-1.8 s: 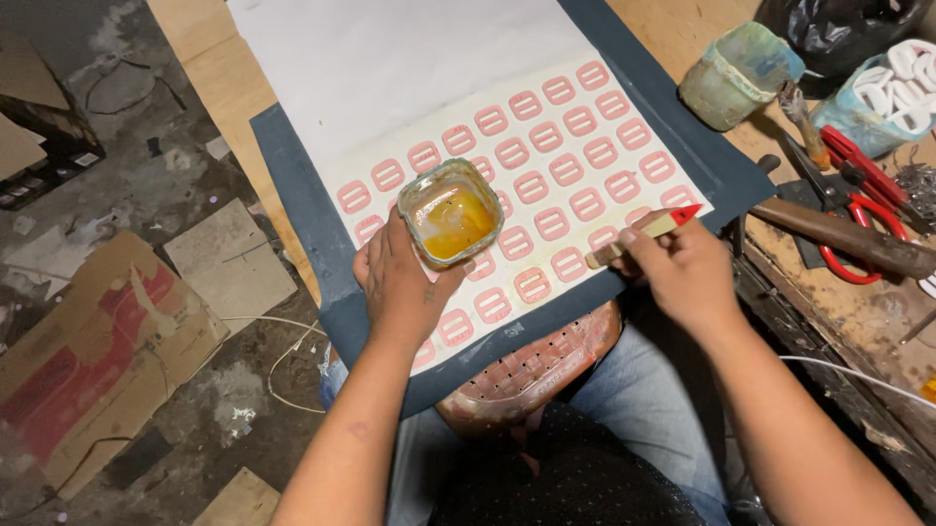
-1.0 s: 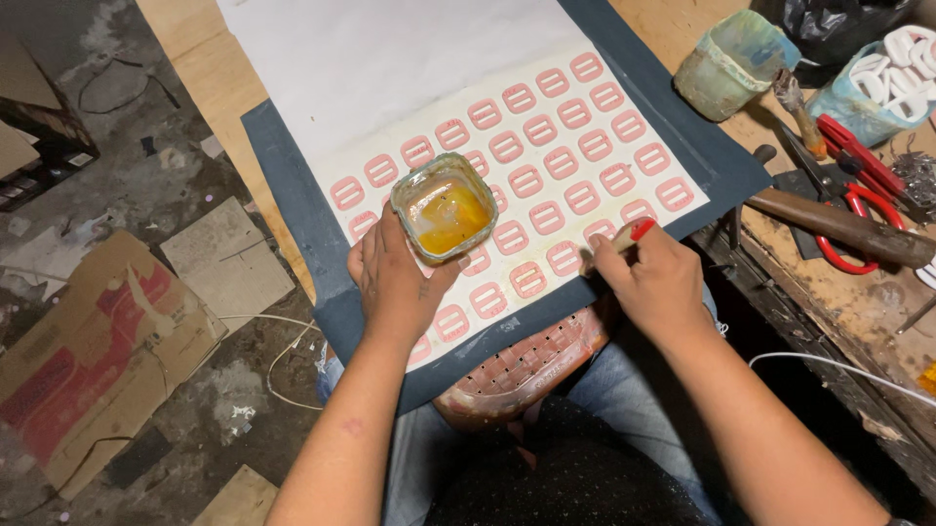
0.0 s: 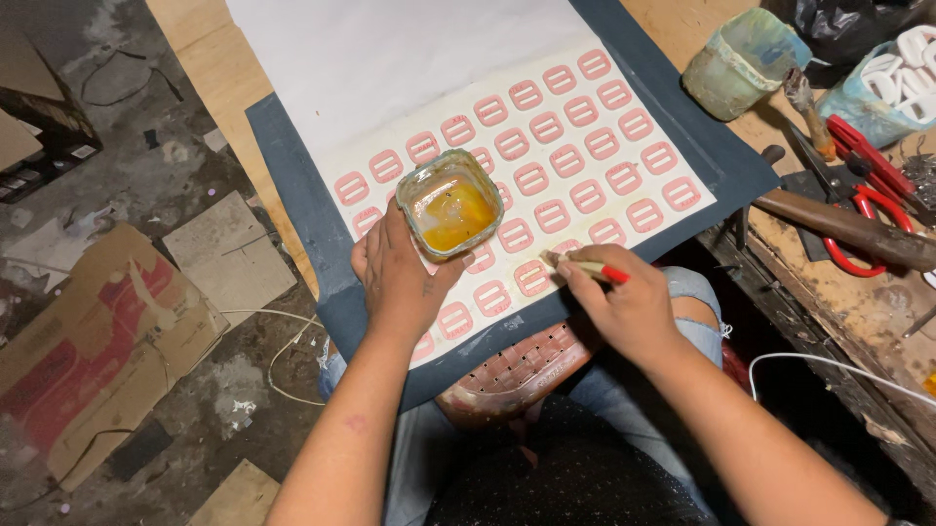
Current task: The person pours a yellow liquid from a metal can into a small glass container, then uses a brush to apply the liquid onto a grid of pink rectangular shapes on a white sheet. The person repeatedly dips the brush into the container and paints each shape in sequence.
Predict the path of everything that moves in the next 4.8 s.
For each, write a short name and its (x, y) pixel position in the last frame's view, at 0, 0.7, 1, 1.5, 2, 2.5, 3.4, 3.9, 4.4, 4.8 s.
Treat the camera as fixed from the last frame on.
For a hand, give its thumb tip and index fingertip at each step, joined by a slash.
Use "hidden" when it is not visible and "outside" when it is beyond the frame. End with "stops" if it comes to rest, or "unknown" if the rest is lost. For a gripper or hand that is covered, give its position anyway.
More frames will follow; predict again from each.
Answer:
red-tipped wooden brush: (584, 267) (573, 288) (623, 239) (584, 245) (633, 214) (623, 234) (589, 294) (594, 278) (638, 225) (620, 226)
right hand: (568, 270)/(576, 261) (564, 296)/(561, 281) (609, 249)/(611, 232) (572, 259)/(576, 244) (615, 216)/(622, 213) (605, 237)/(606, 233) (572, 297)/(578, 287) (580, 290)/(582, 274) (619, 228)/(624, 226) (601, 235)/(607, 230)

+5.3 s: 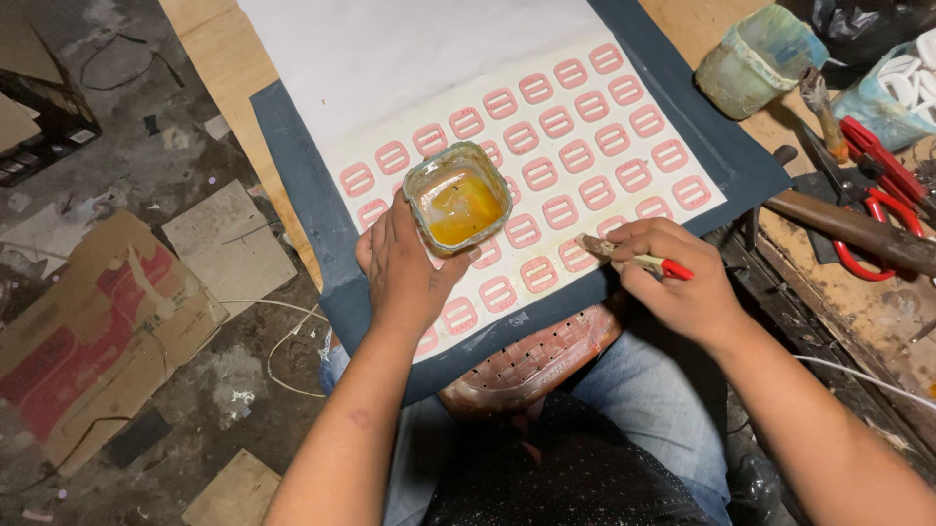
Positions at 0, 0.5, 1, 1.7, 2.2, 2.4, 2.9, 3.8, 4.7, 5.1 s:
red-tipped wooden brush: (636, 259) (622, 255) (606, 283) (640, 222) (632, 250) (629, 251) (644, 273) (618, 198) (652, 216) (638, 271)
right hand: (623, 269)/(617, 257) (607, 266)/(601, 254) (595, 289)/(595, 274) (622, 229)/(618, 232) (615, 258)/(619, 252) (608, 252)/(604, 252) (624, 277)/(626, 262) (604, 208)/(599, 192) (634, 225)/(634, 210) (624, 271)/(630, 263)

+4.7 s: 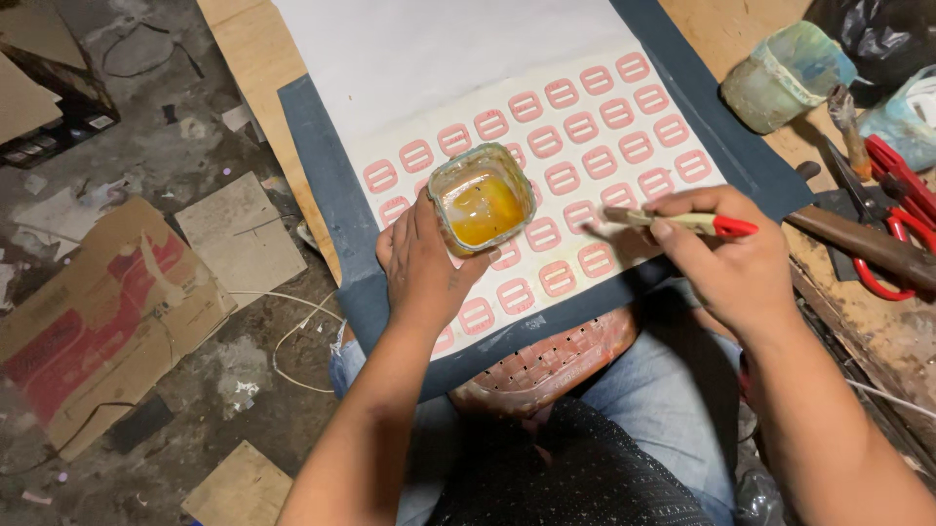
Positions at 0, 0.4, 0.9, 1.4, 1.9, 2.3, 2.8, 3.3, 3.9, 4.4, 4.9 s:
red-tipped wooden brush: (679, 222) (658, 277) (674, 262) (634, 269) (588, 287) (642, 222) (669, 247) (662, 295) (664, 304) (657, 288) (638, 298)
right hand: (659, 231)/(660, 215) (644, 276)/(651, 269) (667, 258)/(667, 254) (623, 271)/(631, 260) (578, 288)/(587, 283) (622, 216)/(642, 223) (656, 231)/(674, 262) (644, 288)/(652, 294) (644, 300)/(657, 292) (639, 291)/(643, 277) (620, 309)/(625, 295)

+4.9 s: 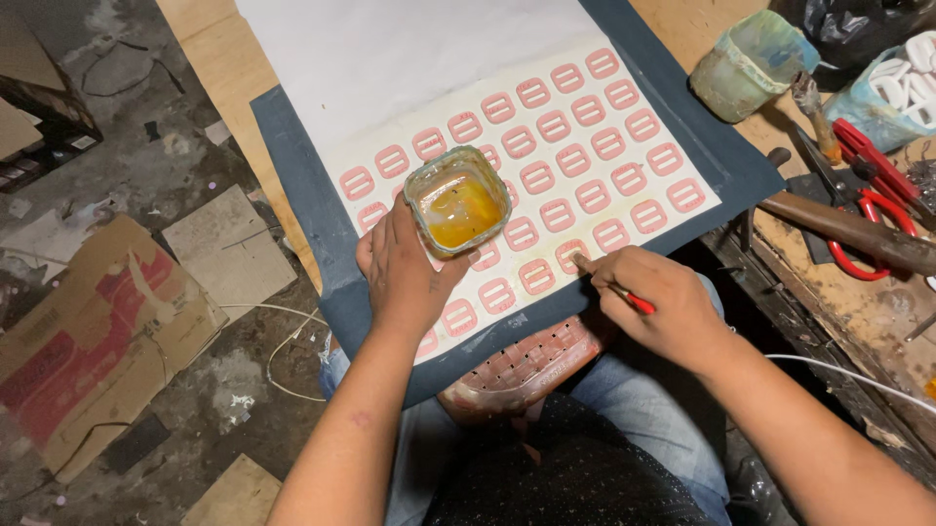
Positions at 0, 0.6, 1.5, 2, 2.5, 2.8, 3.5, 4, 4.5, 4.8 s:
red-tipped wooden brush: (614, 286) (631, 284) (605, 284) (629, 271) (606, 207) (485, 196) (492, 196) (706, 196) (634, 266) (652, 220)
right hand: (598, 298)/(602, 284) (618, 290)/(621, 279) (595, 288)/(597, 279) (614, 277)/(618, 266) (594, 219)/(598, 197) (487, 213)/(476, 190) (487, 208)/(480, 181) (713, 179)/(699, 181) (627, 265)/(628, 250) (633, 223)/(643, 217)

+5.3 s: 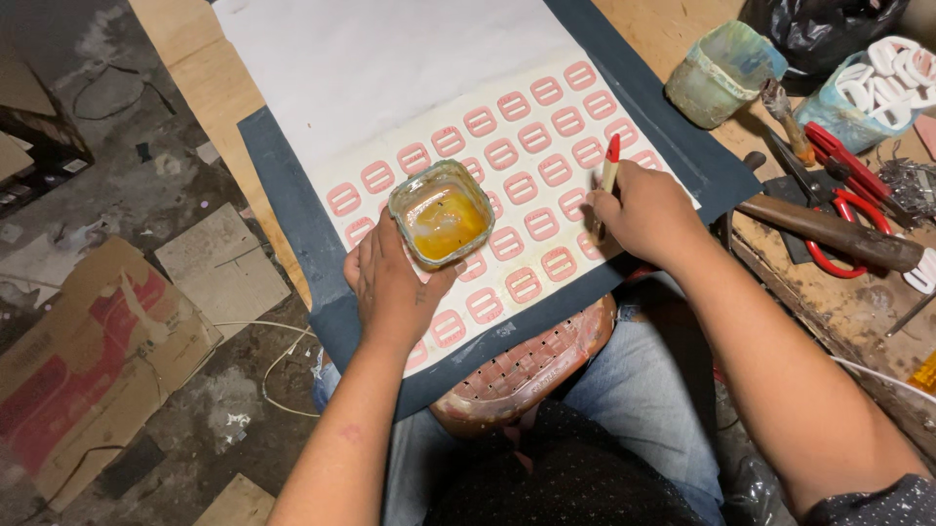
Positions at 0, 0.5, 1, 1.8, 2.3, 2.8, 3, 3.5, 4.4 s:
red-tipped wooden brush: (607, 181) (652, 233) (634, 248) (626, 253) (627, 219) (626, 218) (607, 226) (603, 212) (663, 218)
right hand: (588, 197)/(616, 195) (640, 242)/(633, 232) (617, 256)/(613, 244) (614, 258)/(613, 247) (614, 230)/(616, 224) (608, 235)/(609, 225) (592, 244)/(587, 237) (590, 230)/(587, 222) (642, 220)/(644, 214)

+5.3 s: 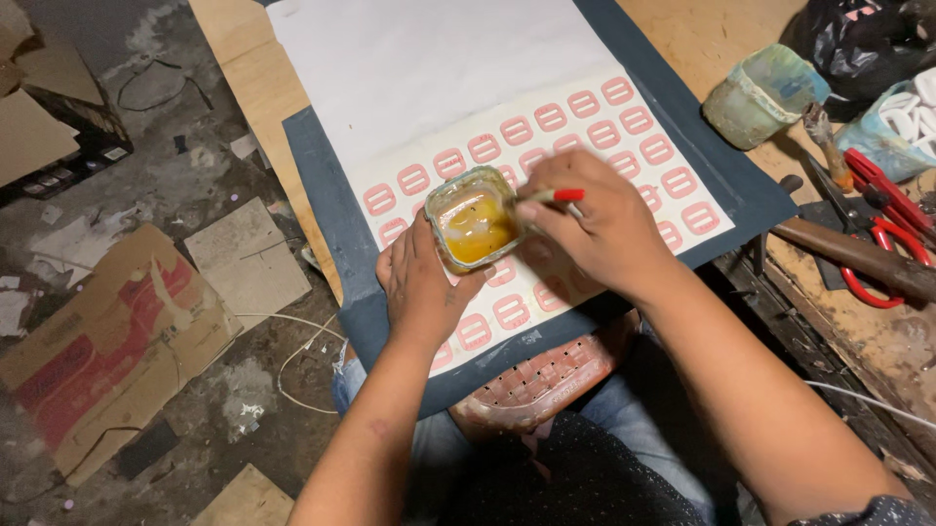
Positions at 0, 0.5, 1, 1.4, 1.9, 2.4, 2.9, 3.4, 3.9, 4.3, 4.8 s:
red-tipped wooden brush: (541, 197) (709, 238) (701, 248) (688, 284) (670, 299) (494, 213) (553, 229) (681, 301) (671, 309) (634, 259) (668, 299)
right hand: (528, 214)/(526, 201) (691, 237)/(687, 234) (686, 252)/(687, 243) (668, 290)/(667, 267) (651, 299)/(651, 283) (483, 231)/(484, 214) (550, 238)/(542, 226) (662, 302)/(663, 289) (652, 304)/(656, 290) (617, 263)/(618, 254) (654, 310)/(642, 295)

